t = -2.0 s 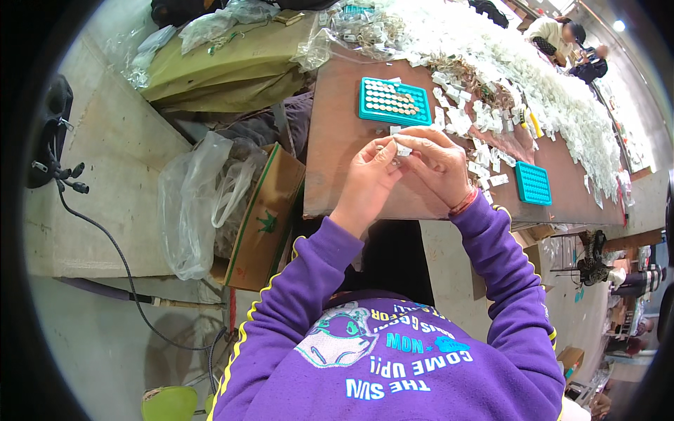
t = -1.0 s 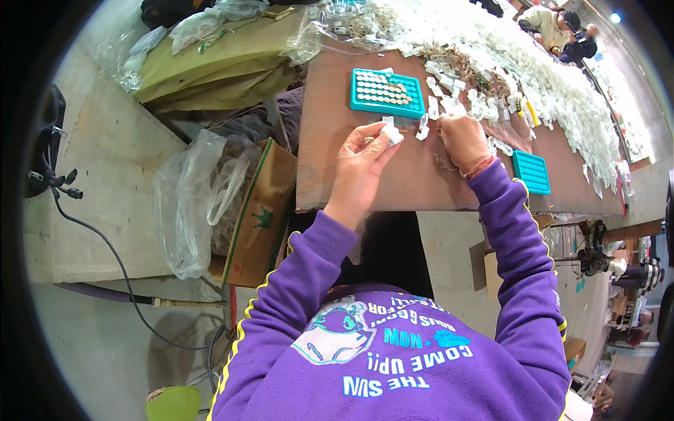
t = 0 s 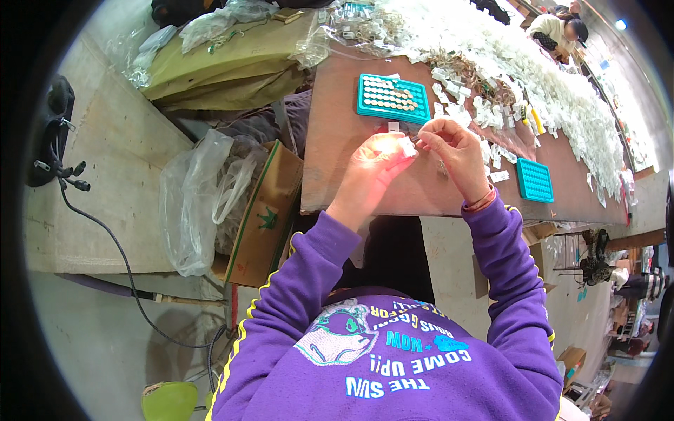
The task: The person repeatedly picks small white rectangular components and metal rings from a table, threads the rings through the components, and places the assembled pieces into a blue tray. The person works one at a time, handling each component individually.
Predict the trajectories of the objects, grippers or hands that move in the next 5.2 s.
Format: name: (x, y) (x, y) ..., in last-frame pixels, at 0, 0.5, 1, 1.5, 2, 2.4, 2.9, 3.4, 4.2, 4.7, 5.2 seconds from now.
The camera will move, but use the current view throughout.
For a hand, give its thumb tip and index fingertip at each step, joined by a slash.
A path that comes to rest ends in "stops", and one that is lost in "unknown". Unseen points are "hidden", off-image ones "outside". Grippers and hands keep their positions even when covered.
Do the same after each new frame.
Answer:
white plastic battery case: (406, 146) (405, 148) (404, 149) (406, 152) (404, 152) (402, 151) (402, 154) (442, 227) hidden hidden hidden
left hand: (396, 148)/(400, 139) (391, 143)/(399, 139) (391, 143)/(400, 140) (394, 143)/(402, 142) (393, 143)/(399, 142) (391, 143)/(400, 142) (388, 145)/(397, 144) (432, 211)/(444, 208) (430, 68)/(433, 61) (389, 152)/(392, 149) (388, 158)/(389, 153)
right hand: (423, 135)/(421, 135) (419, 142)/(419, 141) (419, 148)/(421, 144) (417, 149)/(420, 147) (418, 150)/(420, 146) (417, 150)/(417, 145) (413, 155)/(415, 150) (485, 200)/(483, 199) (511, 249)/(509, 248) (465, 146)/(471, 143) (476, 110)/(476, 106)

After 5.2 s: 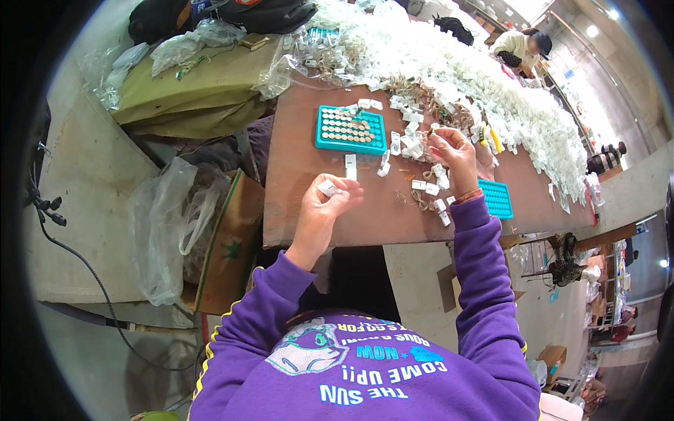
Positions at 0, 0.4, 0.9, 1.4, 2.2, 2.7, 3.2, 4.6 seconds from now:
white plastic battery case: (329, 188) (356, 193) (346, 217) (344, 217) (351, 223) (353, 204) (366, 215) (362, 220)
coiled wire light string: (434, 137) (397, 208) (397, 211) (405, 231) (391, 224) (382, 220) (380, 254) (389, 240)
left hand: (346, 191)/(346, 186) (384, 196)/(386, 184) (378, 213)/(375, 203) (377, 216)/(373, 209) (377, 219)/(376, 212) (365, 221)/(367, 202) (365, 224)/(359, 214) (358, 226)/(351, 221)
right hand: (433, 137)/(433, 133) (401, 194)/(391, 189) (405, 217)/(401, 211) (410, 224)/(416, 206) (392, 226)/(393, 217) (390, 219)/(387, 215) (378, 229)/(373, 229) (372, 241)/(374, 241)

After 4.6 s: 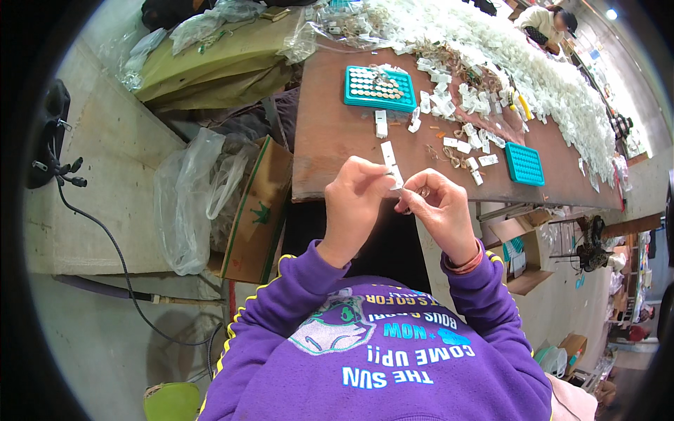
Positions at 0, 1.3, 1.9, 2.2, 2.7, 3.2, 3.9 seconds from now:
white plastic battery case: (393, 171) (374, 123) (375, 121) (379, 123) (381, 125) (377, 121) (377, 121)
coiled wire light string: (421, 193) (386, 159) (386, 156) (388, 159) (387, 162) (386, 159) (381, 159)
left hand: (389, 177)/(382, 172) (359, 123)/(365, 123) (362, 123)/(369, 121) (368, 124)/(371, 123) (370, 125)/(373, 124) (363, 122)/(370, 123) (364, 122)/(369, 120)
right hand: (404, 193)/(406, 193) (404, 87)/(407, 82) (397, 98)/(395, 94) (385, 122)/(385, 118) (393, 123)/(387, 113) (400, 118)/(393, 103) (402, 88)/(403, 84)

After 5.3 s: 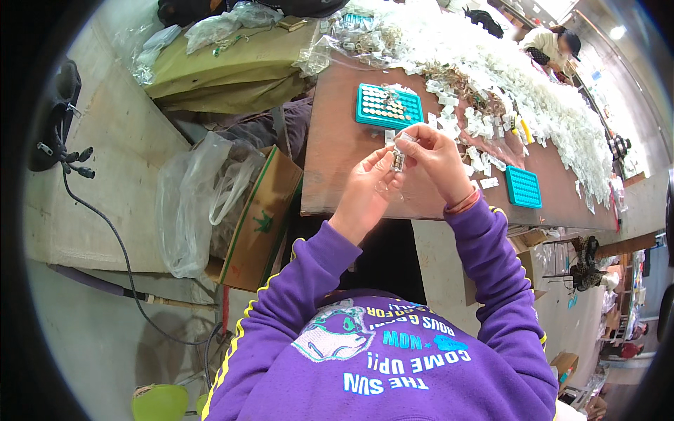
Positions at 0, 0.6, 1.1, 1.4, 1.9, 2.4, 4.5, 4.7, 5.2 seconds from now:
white plastic battery case: (399, 158) (394, 161) (398, 162) (392, 165) (349, 142) (366, 144) (393, 155) (395, 158) (399, 163)
coiled wire light string: (394, 194) (399, 193) (407, 195) (404, 195) (360, 164) (371, 168) (384, 180) stops
left hand: (384, 153)/(394, 148) (378, 154)/(392, 149) (396, 168)/(401, 160) (376, 161)/(387, 153) (337, 143)/(340, 133) (357, 147)/(362, 136) (379, 149)/(390, 143) (384, 150)/(396, 145) (388, 154)/(399, 149)
right hand: (397, 145)/(396, 137) (398, 172)/(393, 151) (404, 179)/(401, 157) (395, 175)/(394, 155) (382, 141)/(379, 139) (409, 132)/(407, 133) (413, 162)/(412, 159) (412, 158)/(409, 154) (409, 162)/(402, 155)

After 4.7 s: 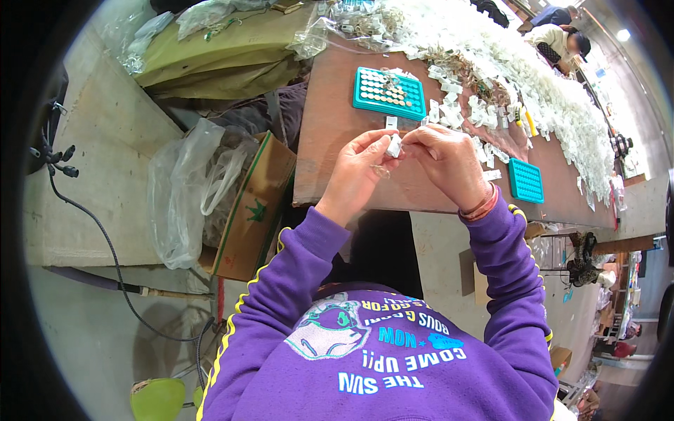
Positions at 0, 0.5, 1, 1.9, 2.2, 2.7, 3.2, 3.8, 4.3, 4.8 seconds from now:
white plastic battery case: hidden hidden hidden hidden hidden hidden hidden (387, 118) (373, 156) (376, 146)
coiled wire light string: hidden hidden hidden (463, 173) (463, 173) (463, 173) (463, 173) (454, 175) (449, 169) (450, 167)
left hand: (383, 138)/(395, 132) (387, 142)/(398, 137) (378, 137)/(392, 132) (380, 141)/(391, 137) (384, 142)/(393, 138) (432, 54)/(435, 40) (424, 65)/(422, 63) (377, 119)/(381, 111) (373, 134)/(381, 129) (394, 144)/(398, 140)
right hand: (412, 148)/(410, 143) (409, 152)/(401, 144) (405, 142)/(407, 138) (404, 147)/(405, 147) (404, 148)/(404, 144) (481, 217)/(479, 217) (498, 249)/(496, 248) (455, 173)/(454, 161) (468, 149)/(455, 134) (473, 148)/(459, 129)

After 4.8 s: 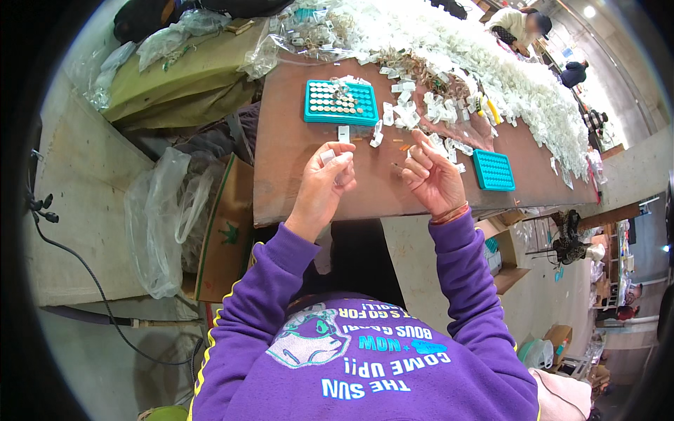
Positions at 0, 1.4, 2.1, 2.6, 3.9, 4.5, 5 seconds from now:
white plastic battery case: (330, 158) (332, 163) (336, 169) (332, 167) (354, 167) (356, 169) (348, 169)
coiled wire light string: (406, 168) (363, 186) (357, 207) (362, 208) (393, 204) (385, 209) (390, 203)
left hand: (347, 154)/(351, 149) (358, 158)/(366, 154) (356, 161)/(368, 166) (356, 161)/(366, 163) (360, 184)/(360, 168) (363, 179)/(348, 172) (353, 173)/(339, 171)
right hand: (428, 146)/(412, 130) (371, 162)/(365, 164) (374, 180)/(371, 163) (377, 175)/(377, 158) (370, 184)/(366, 181) (389, 170)/(378, 175) (377, 203)/(389, 186)

